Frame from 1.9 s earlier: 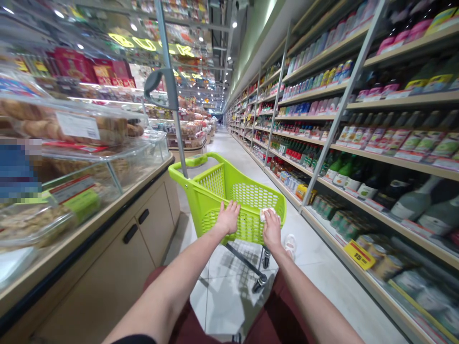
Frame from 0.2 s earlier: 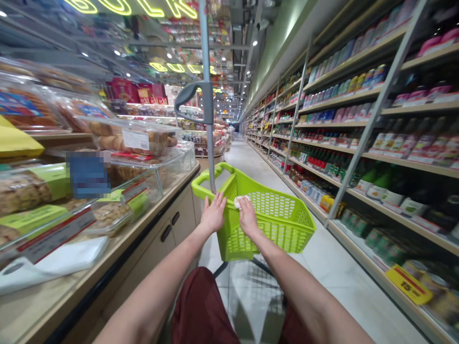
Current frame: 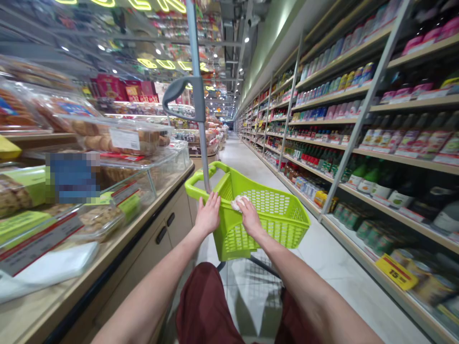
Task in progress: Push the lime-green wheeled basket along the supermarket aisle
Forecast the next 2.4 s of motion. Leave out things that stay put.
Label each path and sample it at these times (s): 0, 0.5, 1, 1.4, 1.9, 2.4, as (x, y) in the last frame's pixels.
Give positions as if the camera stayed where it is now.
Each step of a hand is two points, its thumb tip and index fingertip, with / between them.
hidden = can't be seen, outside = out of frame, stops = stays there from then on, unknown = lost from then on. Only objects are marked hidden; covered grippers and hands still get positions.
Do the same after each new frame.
crumpled white wipe: (238, 203) (211, 199) (199, 167) (202, 181) (215, 231) (220, 216)
left hand: (216, 215)/(221, 197) (204, 206)/(204, 190) (199, 208)/(201, 189) (197, 209)/(201, 190) (194, 208)/(202, 191) (218, 216)/(220, 212)
right hand: (244, 212)/(236, 203) (220, 205)/(209, 194) (209, 173)/(199, 169) (211, 185)/(201, 179) (212, 239)/(207, 240) (227, 213)/(222, 204)

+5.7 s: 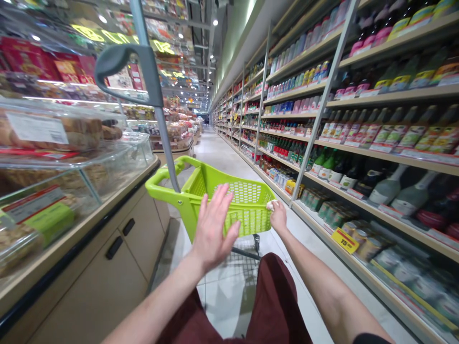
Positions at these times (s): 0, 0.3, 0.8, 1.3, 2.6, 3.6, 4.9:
lime-green wheeled shopping basket: (226, 201) (220, 206) (218, 205) (217, 207) (205, 217) (215, 208) (223, 206)
crumpled white wipe: (270, 205) (251, 201) (239, 205) (247, 202) (150, 156) (185, 225) (227, 219)
left hand: (234, 223)/(233, 199) (214, 215)/(216, 199) (213, 220)/(215, 202) (199, 215)/(202, 197) (153, 211)/(156, 189) (176, 240)/(177, 219) (214, 240)/(218, 220)
right hand: (273, 213)/(268, 202) (254, 212)/(246, 202) (248, 212)/(240, 203) (251, 209)/(243, 200) (164, 167)/(149, 162) (188, 236)/(180, 231) (229, 233)/(222, 227)

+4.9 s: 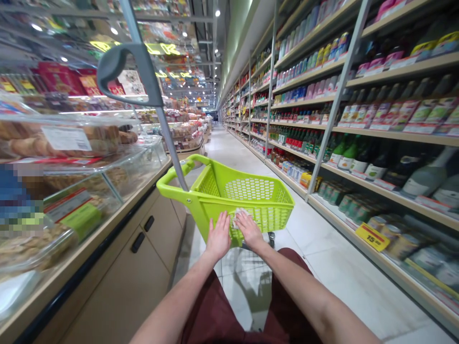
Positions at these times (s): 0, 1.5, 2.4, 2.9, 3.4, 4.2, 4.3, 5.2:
crumpled white wipe: (238, 216) (275, 209) (286, 216) (282, 220) (281, 221) (279, 190) (288, 199) (264, 198)
left hand: (225, 237)/(229, 217) (259, 231)/(265, 214) unknown
right hand: (241, 230)/(234, 223) (282, 220)/(274, 210) (293, 225)/(286, 213) (289, 227)/(282, 217) (289, 231)/(283, 218) (287, 205)/(279, 192) (292, 208)/(285, 195) (268, 214)/(258, 202)

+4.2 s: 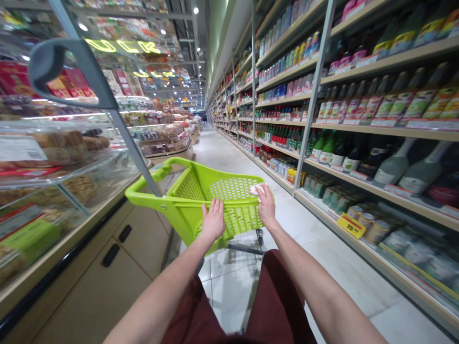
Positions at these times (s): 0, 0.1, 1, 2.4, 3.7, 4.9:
lime-green wheeled shopping basket: (209, 204) (211, 205) (213, 205) (220, 217) (221, 216) (208, 208)
crumpled white wipe: (256, 189) (266, 198) (241, 199) (197, 191) (198, 200) (213, 196)
left hand: (220, 221)/(222, 203) (221, 221)/(222, 203) (229, 228)/(226, 206) (179, 210)/(184, 192) (166, 211)/(167, 198) (200, 213)/(193, 194)
right hand: (264, 203)/(256, 191) (270, 206)/(263, 194) (246, 214)/(236, 203) (209, 203)/(194, 187) (209, 220)/(195, 205) (222, 212)/(209, 196)

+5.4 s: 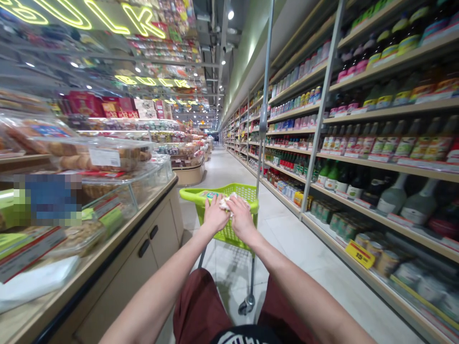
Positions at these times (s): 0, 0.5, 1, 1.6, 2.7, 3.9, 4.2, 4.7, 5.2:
lime-green wheeled shopping basket: (225, 212) (231, 214) (231, 215) (233, 215) (232, 218) (232, 221) (231, 219) (229, 217) (235, 220)
crumpled white wipe: (227, 203) (237, 197) (235, 194) (242, 199) (231, 199) (217, 202) (221, 203) (211, 204) (233, 210)
left hand: (231, 210)/(228, 199) (229, 214)/(230, 199) (225, 212)/(225, 198) (243, 205)/(242, 195) (229, 201)/(232, 194) (213, 203)/(217, 199) (221, 205)/(222, 201) (207, 206)/(211, 200) (227, 208)/(231, 206)
right hand: (237, 212)/(227, 202) (242, 208)/(234, 198) (240, 205)/(232, 194) (255, 203)/(250, 196) (254, 214)/(251, 197) (251, 215)/(245, 201) (252, 210)/(247, 200) (254, 208)/(249, 200) (252, 206)/(250, 199)

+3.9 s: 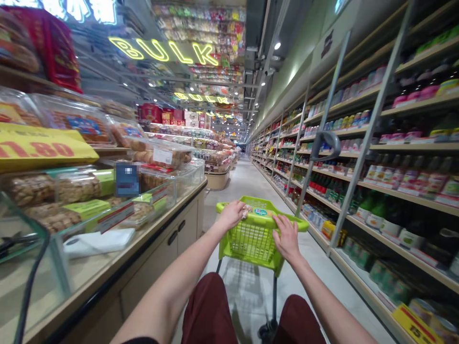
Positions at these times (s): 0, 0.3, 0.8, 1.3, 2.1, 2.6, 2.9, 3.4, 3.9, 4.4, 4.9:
lime-green wheeled shopping basket: (257, 232) (255, 230) (254, 228) (260, 232) (255, 230) (253, 233) (252, 234) (254, 234) (257, 227) (259, 227) (263, 225)
crumpled white wipe: (245, 210) (249, 213) (239, 211) (260, 222) (272, 226) (269, 223) (289, 230) (282, 226) (268, 222) (265, 221) (270, 221)
left hand: (242, 211)/(245, 207) (249, 214)/(249, 211) (235, 212)/(239, 207) (255, 218)/(258, 217) (277, 230)/(276, 230) (263, 230)/(272, 224) (292, 237)/(294, 229) (281, 232)/(284, 224) (266, 226)/(270, 222) (261, 229)/(268, 221) (264, 230)/(270, 223)
right hand: (276, 231)/(273, 216) (278, 227)/(274, 215) (280, 225)/(276, 215) (279, 222)/(278, 214) (290, 226)/(285, 225) (302, 225)/(297, 218) (297, 229)/(294, 220) (300, 232)/(295, 225) (304, 232)/(299, 226) (304, 235)/(299, 224) (282, 233)/(279, 223)

